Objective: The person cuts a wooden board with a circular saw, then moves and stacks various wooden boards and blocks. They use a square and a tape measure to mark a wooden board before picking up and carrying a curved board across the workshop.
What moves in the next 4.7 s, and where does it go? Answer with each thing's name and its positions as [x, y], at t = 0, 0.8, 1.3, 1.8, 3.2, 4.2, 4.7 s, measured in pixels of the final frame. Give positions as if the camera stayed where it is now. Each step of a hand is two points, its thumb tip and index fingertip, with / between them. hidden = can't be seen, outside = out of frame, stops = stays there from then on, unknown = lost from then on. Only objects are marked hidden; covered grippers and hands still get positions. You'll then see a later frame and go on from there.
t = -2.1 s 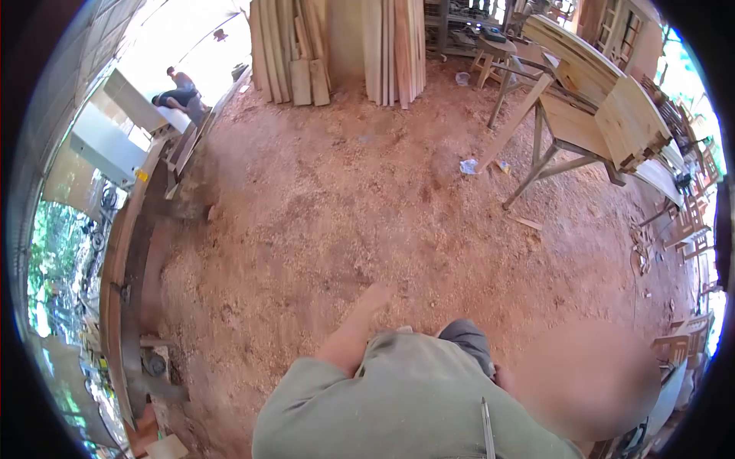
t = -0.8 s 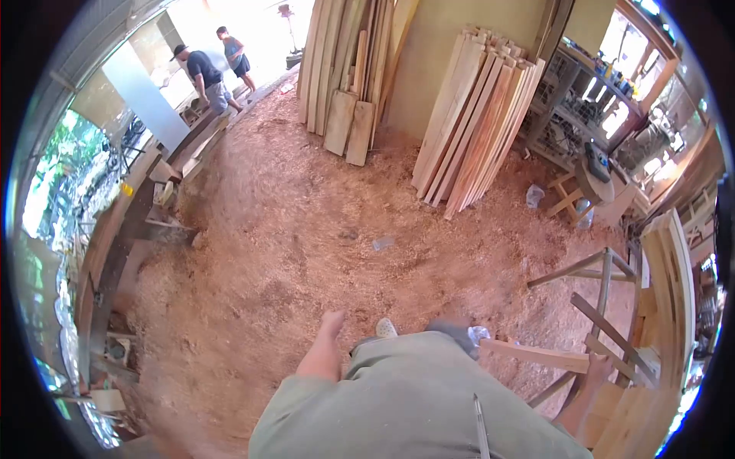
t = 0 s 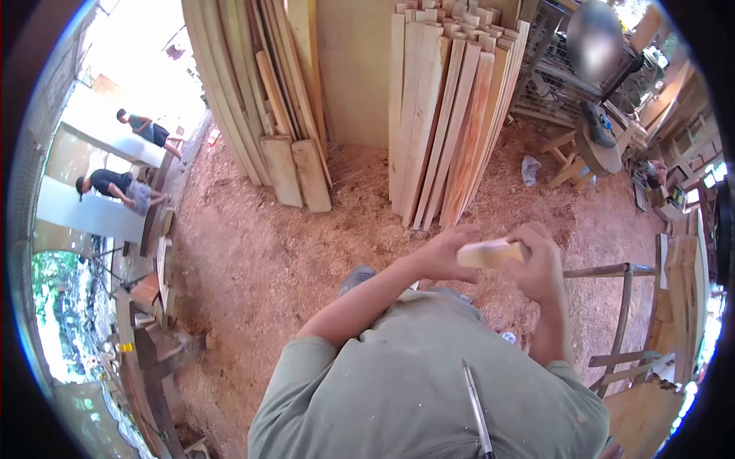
narrow wooden plank: [482, 256] [347, 93] [373, 89] hidden hidden hidden hidden
left hand: [472, 274]/[474, 236] [348, 79]/[339, 79] [379, 131]/[379, 135] [439, 254]/[438, 249] [521, 381]/[523, 366] [604, 414]/[600, 403] [623, 410]/[620, 401]
right hand: [516, 256]/[515, 239] [429, 318]/[422, 320] [368, 341]/[366, 341] [363, 372]/[357, 368] [425, 458]/[422, 454] outside outside

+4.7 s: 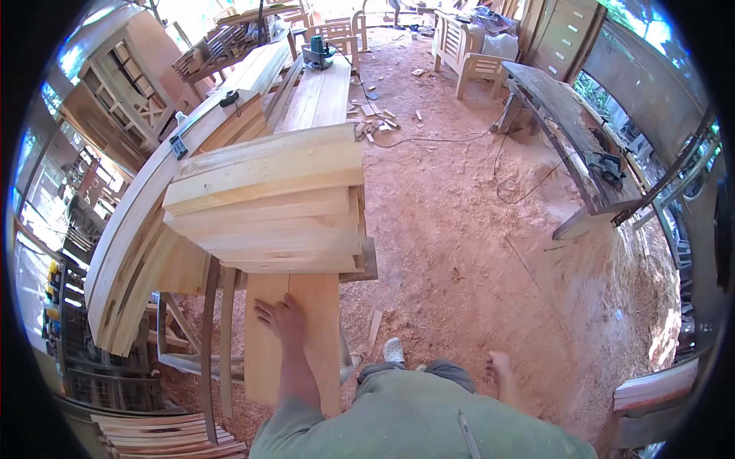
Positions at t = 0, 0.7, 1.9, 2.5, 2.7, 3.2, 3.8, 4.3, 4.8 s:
black and yellow tape measure: [230, 99] [230, 99] [230, 99] [230, 99] [230, 99] [230, 98] [213, 112] [190, 140] [237, 185]
metal try square: [186, 134] [186, 134] [186, 134] [186, 134] [186, 134] [186, 134] [186, 134] [201, 119] [140, 206]
left hand: [286, 298]/[278, 308] [316, 330]/[313, 334] outside [194, 400]/[201, 402] [149, 313]/[152, 310] [221, 109]/[219, 106] [214, 117]/[210, 116] [188, 146]/[185, 147] [108, 241]/[106, 243]
right hand: [490, 353]/[488, 357] [492, 296]/[492, 301] [337, 361]/[343, 352] [290, 336]/[291, 318] [290, 326]/[294, 310] stops

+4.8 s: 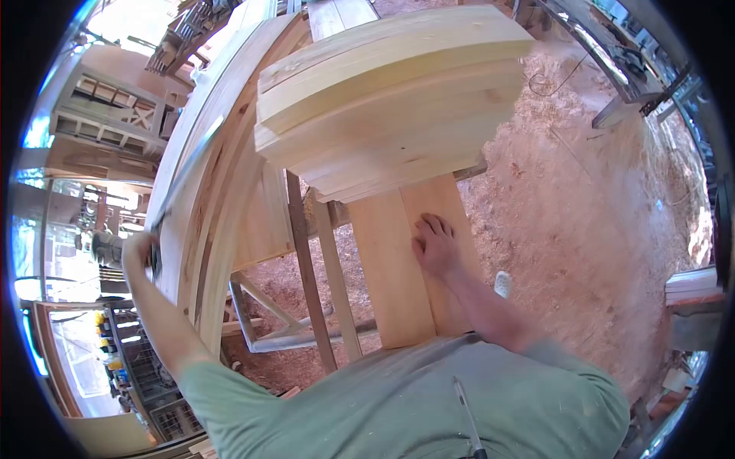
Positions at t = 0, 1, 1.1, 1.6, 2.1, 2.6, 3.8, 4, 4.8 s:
black and yellow tape measure: [311, 110] [527, 207] [527, 173] [485, 101] [397, 97] [380, 125] stops
metal try square: [181, 184] [586, 201] [588, 168] [475, 42] [371, 70] [361, 61] stops
clear plastic bottle: hidden hidden hidden [196, 78] [196, 78] [196, 78] outside [332, 11] [360, 77]
left hand: [154, 243]/[152, 246] [536, 211]/[523, 208] [536, 174]/[524, 174] [480, 91]/[480, 90] [400, 81]/[397, 92] [382, 100]/[389, 116] [405, 81]/[417, 88] [408, 95]/[421, 103] [363, 63]/[357, 72]
right hand: [417, 242]/[421, 225] [610, 213]/[593, 214] [608, 192]/[593, 191] [503, 67]/[496, 70] [401, 73]/[385, 70] [269, 11]/[257, 12] outside [320, 4]/[313, 11] [357, 61]/[341, 77]

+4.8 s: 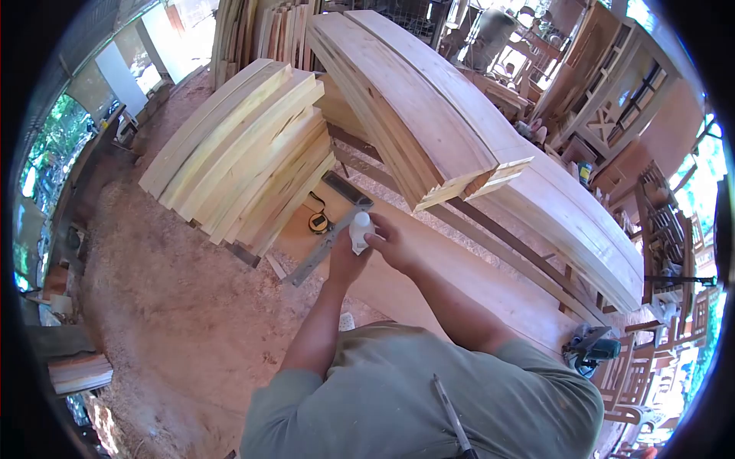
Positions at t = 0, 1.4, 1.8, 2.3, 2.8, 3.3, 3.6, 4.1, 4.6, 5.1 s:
clear plastic bottle: [361, 233] [336, 243] [336, 243] [336, 243] [336, 243] [336, 243] hidden hidden hidden hidden
wide curved wooden board: [400, 98] [394, 99] [397, 110] [408, 111] [447, 192] [439, 365] [417, 407] [399, 432] [366, 414] [271, 424]
left hand: [371, 248]/[358, 225] [320, 303]/[305, 299] [380, 270]/[377, 265] [431, 187]/[422, 186] [471, 343]/[463, 318] outside outside outside outside outside
right hand: [369, 234]/[374, 215] [455, 162]/[456, 171] [511, 196]/[491, 205] [481, 177]/[463, 181] [500, 299]/[484, 300] [480, 392]/[446, 400] [437, 374]/[406, 378] [392, 337]/[359, 353] [321, 322]/[285, 345] [189, 374]/[152, 389]

